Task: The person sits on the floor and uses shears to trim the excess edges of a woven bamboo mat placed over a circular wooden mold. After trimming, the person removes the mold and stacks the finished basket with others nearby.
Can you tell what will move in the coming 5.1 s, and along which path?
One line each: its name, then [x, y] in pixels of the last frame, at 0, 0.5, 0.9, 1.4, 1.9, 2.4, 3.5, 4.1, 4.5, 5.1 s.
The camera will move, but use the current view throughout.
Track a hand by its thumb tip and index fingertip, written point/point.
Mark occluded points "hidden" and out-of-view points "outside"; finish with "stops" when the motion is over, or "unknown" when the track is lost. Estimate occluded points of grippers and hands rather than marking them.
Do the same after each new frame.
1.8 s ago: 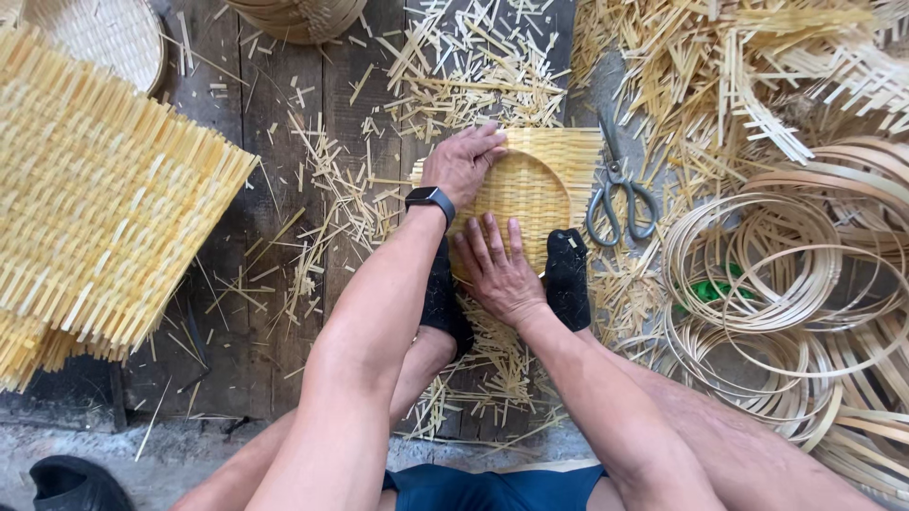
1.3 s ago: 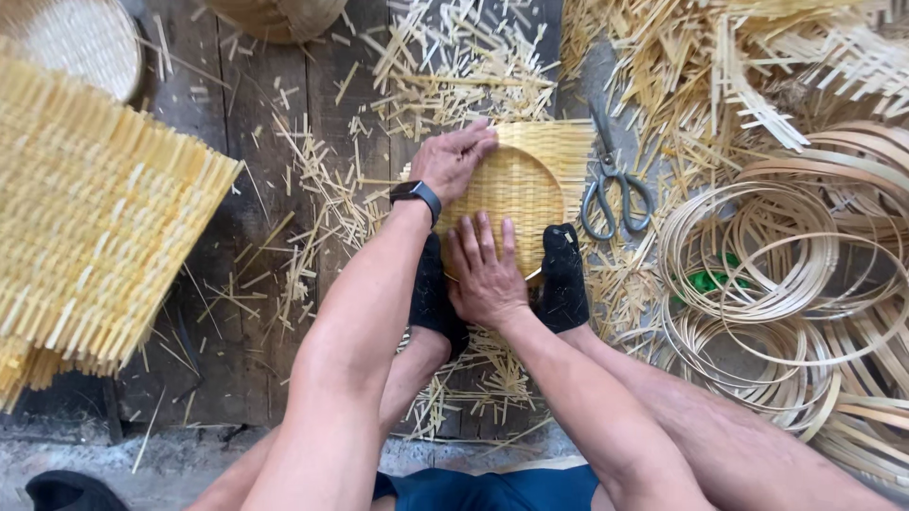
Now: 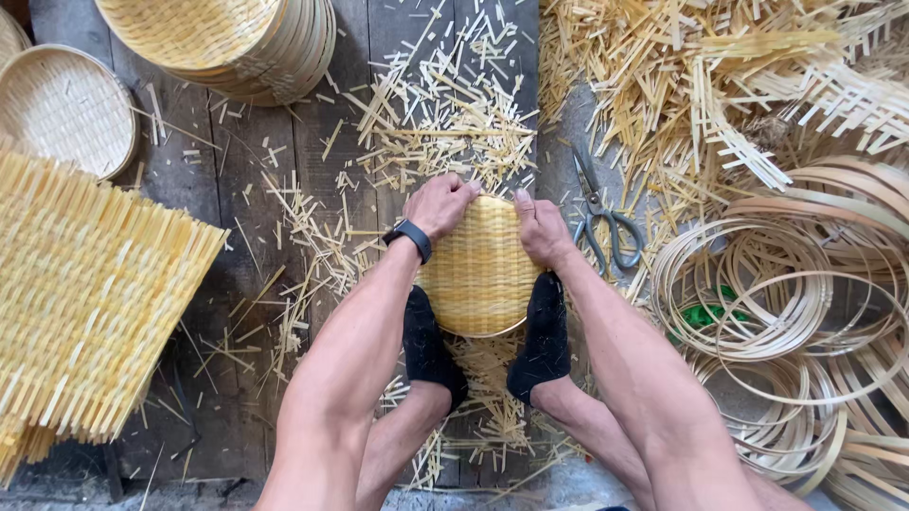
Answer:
metal shears: [596, 210] [596, 210] [596, 210] [576, 210] [588, 268] [553, 251] [557, 236] [564, 235] [559, 263] [535, 281]
round wooden mold with handle: hidden hidden hidden [449, 280] [454, 279] [469, 276] [487, 272] [481, 275] [478, 276] [465, 288]
woven bamboo basket mat: [477, 265] [482, 266] [472, 264] [452, 278] [456, 278] [469, 276] [485, 272] [478, 275] [475, 276] [462, 286]
thin bamboo hoop: [477, 267] [482, 268] [472, 264] [449, 280] [454, 279] [469, 276] [487, 272] [481, 275] [478, 276] [465, 288]
left hand: [478, 186]/[463, 202] [470, 176]/[461, 204] [484, 243]/[465, 220] [412, 316]/[406, 276] [485, 304]/[457, 233] [506, 293]/[456, 236] [525, 283]/[487, 226] [505, 307]/[504, 244] [503, 318]/[513, 257] [471, 324]/[482, 253]
right hand: [519, 191]/[521, 219] [558, 186]/[523, 208] [690, 214]/[712, 231] [573, 260]/[606, 236] [571, 290]/[600, 287] [582, 255]/[592, 249] [590, 236]/[600, 229] [597, 242]/[606, 243] [554, 269]/[562, 278] [532, 302]/[550, 317]

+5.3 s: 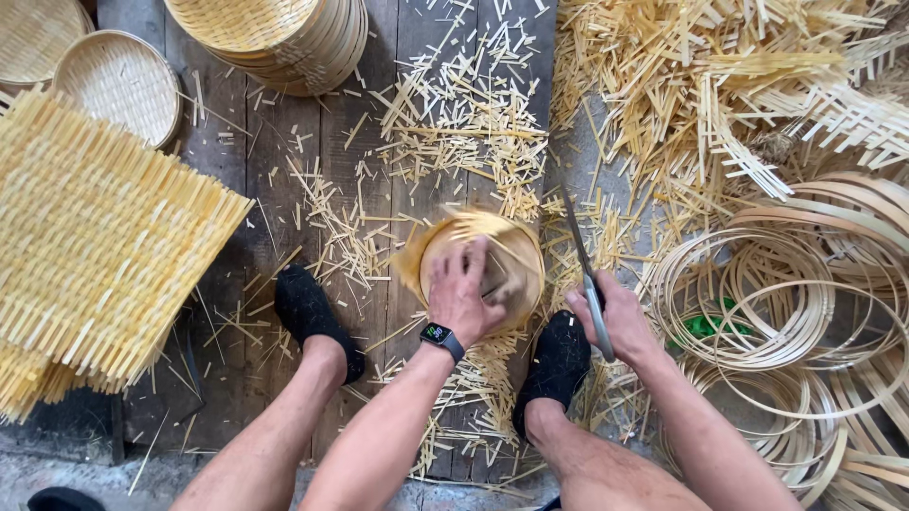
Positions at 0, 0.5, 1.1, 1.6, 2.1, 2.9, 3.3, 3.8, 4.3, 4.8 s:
metal shears: [587, 278] [571, 266] [599, 246] [576, 259] [576, 264] [574, 249] [575, 248] [580, 250] [592, 238] [568, 235]
round wooden mold with handle: [480, 274] [490, 273] [495, 270] [494, 276] [496, 274] [500, 275] [500, 280] [495, 278] [498, 280] [496, 286]
woven bamboo basket mat: [476, 273] [486, 272] [491, 269] [490, 273] [492, 271] [500, 272] [500, 277] [496, 277] [498, 280] [496, 286]
thin bamboo hoop: [480, 274] [490, 273] [495, 270] [494, 276] [496, 274] [500, 275] [500, 280] [495, 278] [498, 280] [496, 286]
left hand: [495, 304]/[481, 233] [513, 302]/[478, 231] [511, 306]/[488, 230] [509, 313]/[496, 234] [534, 290]/[482, 233] [518, 315]/[523, 245] [503, 326]/[535, 256] [537, 306]/[509, 239] [526, 325]/[532, 259] [508, 332]/[535, 289]
right hand: [573, 297]/[587, 295] [595, 290]/[607, 273] [601, 272]/[634, 257] [604, 268]/[615, 264] [594, 282]/[613, 272] [599, 250]/[615, 251] [601, 250]/[612, 247] [613, 250]/[620, 248] [619, 247]/[628, 242] [607, 248]/[618, 241]

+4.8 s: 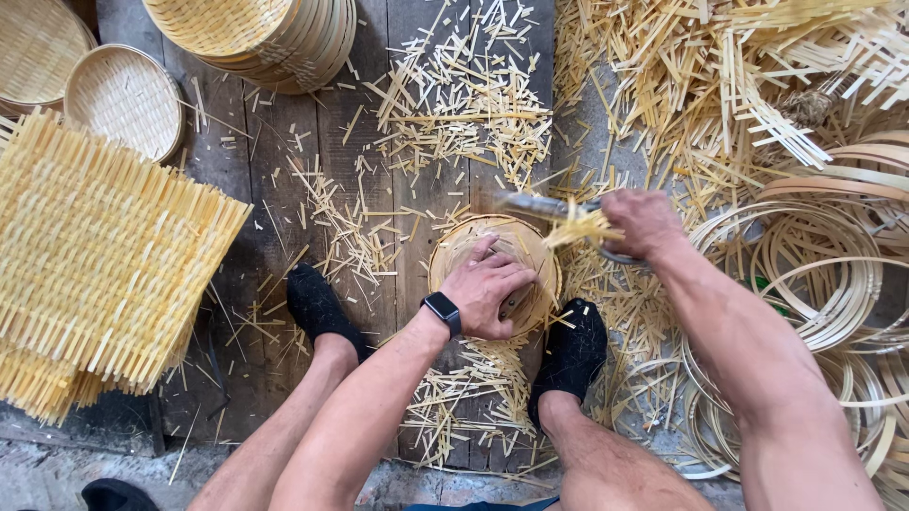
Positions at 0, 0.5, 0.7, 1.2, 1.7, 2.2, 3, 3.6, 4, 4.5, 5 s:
metal shears: [571, 216] [641, 186] stops
round wooden mold with handle: [493, 275] [492, 278] [501, 285] [502, 281] [497, 289] [491, 265] [509, 245] [603, 260] [593, 277] [588, 279] [570, 279]
woven bamboo basket mat: [493, 275] [493, 277] [502, 283] [503, 280] [497, 290] [489, 266] [493, 235] [447, 236] [445, 196] outside outside
thin bamboo hoop: [493, 275] [493, 277] [503, 282] [504, 279] [497, 291] [488, 267] [494, 239] [445, 237] [442, 197] outside outside
left hand: [507, 322]/[533, 276] [489, 224]/[459, 192] [508, 244]/[493, 222] [512, 238]/[501, 215] [445, 275]/[434, 270] [464, 308]/[469, 305] [463, 279]/[462, 240] [408, 196]/[393, 193] [483, 256]/[485, 226] [233, 52]/[249, 21] [293, 103]/[273, 54]
right hand: [613, 227]/[625, 219] [581, 246]/[590, 230] [543, 254]/[549, 249] [545, 251]/[551, 245] [552, 293]/[555, 291] [536, 297]/[532, 302] [508, 261]/[526, 241] [648, 269]/[616, 242] [630, 290]/[608, 263] [625, 286]/[608, 265] [609, 289]/[585, 261]

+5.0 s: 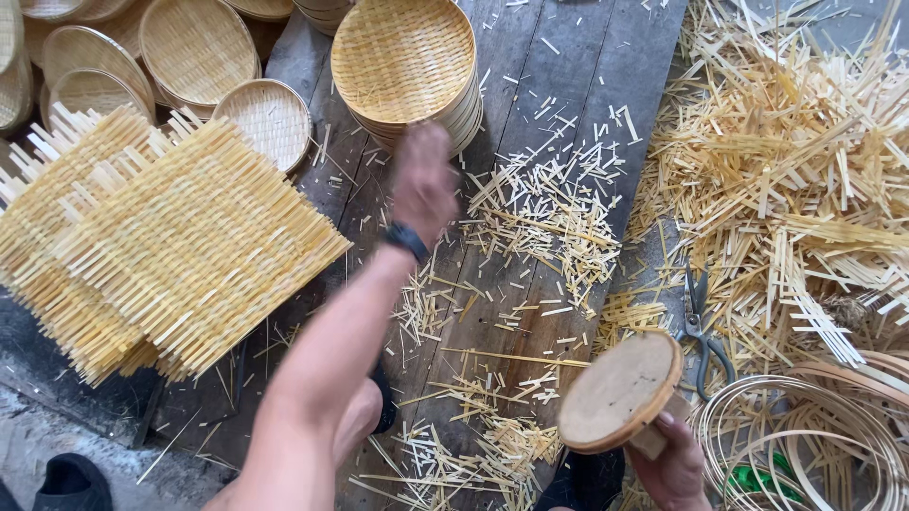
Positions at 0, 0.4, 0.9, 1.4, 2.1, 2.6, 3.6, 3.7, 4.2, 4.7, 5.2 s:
round wooden mold with handle: [621, 392] [554, 335] [537, 322] [537, 322] [537, 322] hidden hidden hidden hidden hidden hidden
woven bamboo basket mat: [203, 246] [203, 246] [204, 222] [208, 216] [287, 133] [541, 337] [548, 335] stops
thin bamboo hoop: hidden hidden hidden hidden hidden hidden [838, 481] [876, 504] [627, 362] [555, 331] [543, 325]
left hand: [435, 170]/[440, 132] [500, 308]/[494, 287] [284, 283]/[236, 230] [259, 312]/[212, 242] [274, 285]/[250, 253] [472, 329]/[440, 303] [496, 305]/[477, 278] [567, 360]/[566, 326] [505, 277]/[517, 306] [482, 268]/[485, 277] [481, 306]/[477, 293]
right hand: [664, 413]/[639, 379] [611, 365]/[587, 356] [616, 386]/[595, 385] [612, 390]/[593, 386] [637, 381]/[605, 374] [591, 360]/[599, 346] outside outside [801, 333]/[728, 376] [652, 333]/[652, 331] [615, 338]/[620, 323]

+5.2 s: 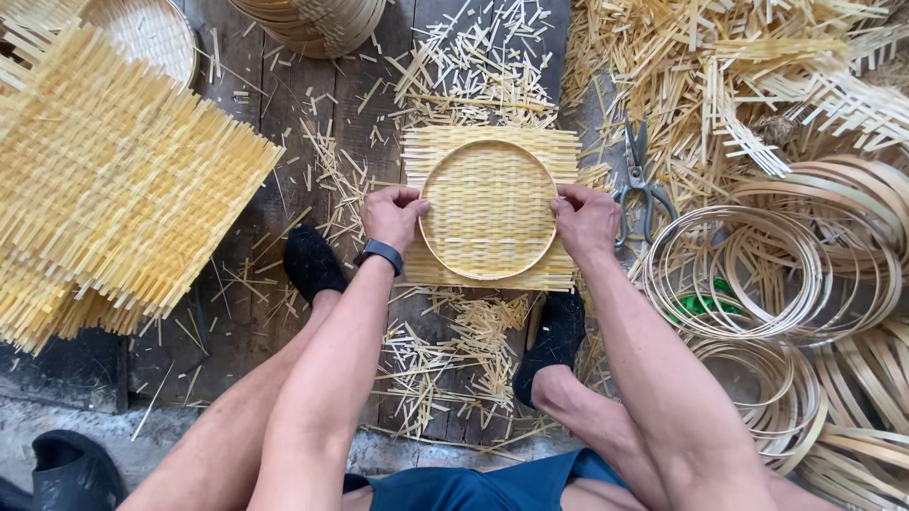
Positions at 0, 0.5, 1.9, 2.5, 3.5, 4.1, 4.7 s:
metal shears: [638, 185] [638, 185] [638, 185] [638, 185] [638, 185] [610, 197] [587, 257]
round wooden mold with handle: hidden hidden hidden hidden [496, 202] [462, 226] [480, 227]
woven bamboo basket mat: [489, 207] [489, 207] [501, 194] [499, 200] [503, 178] [468, 220] [486, 220]
thin bamboo hoop: [489, 209] [496, 209] [499, 211] [497, 209] [498, 183] [463, 225] [482, 224]
left hand: [424, 205]/[418, 193] [430, 204]/[423, 198] [496, 145]/[494, 149] [495, 133]/[484, 136] [480, 206]/[457, 188] [501, 247]/[438, 188] [514, 255]/[479, 178]
right hand: [558, 203]/[560, 189] [561, 201]/[566, 190] [485, 222]/[487, 186] [523, 106]/[509, 107] [659, 189]/[671, 198] [597, 238]/[640, 216] [576, 271]/[599, 261]

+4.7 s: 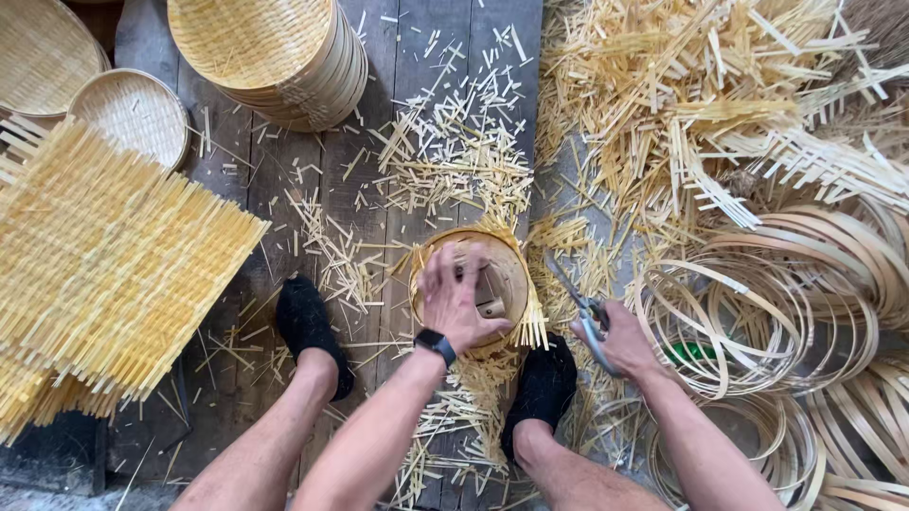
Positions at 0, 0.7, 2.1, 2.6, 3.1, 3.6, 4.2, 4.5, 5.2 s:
metal shears: [584, 308] [566, 272] [568, 260] [556, 262] [549, 259] [558, 265] [563, 267] [554, 267] [553, 265]
round wooden mold with handle: [472, 287] [486, 284] [481, 278] [485, 295] [488, 291] [490, 292] [472, 292] [480, 295] [484, 298]
thin bamboo hoop: [472, 287] [486, 284] [481, 278] [485, 295] [488, 291] [490, 292] [472, 292] [480, 295] [484, 298]
left hand: [506, 316]/[467, 242] [515, 317]/[498, 250] [514, 312]/[505, 252] [499, 331]/[522, 277] [522, 308]/[487, 257] [508, 334]/[512, 268] [520, 306]/[472, 254] [517, 314]/[485, 256] [495, 343]/[516, 285]
right hand: [572, 325]/[596, 313] [580, 288]/[597, 280] [586, 270]/[605, 270] [585, 281]/[603, 264] [564, 286]/[591, 260] [573, 273]/[594, 265] [588, 268]/[601, 268] [581, 267]/[590, 261] [567, 285]/[589, 259]

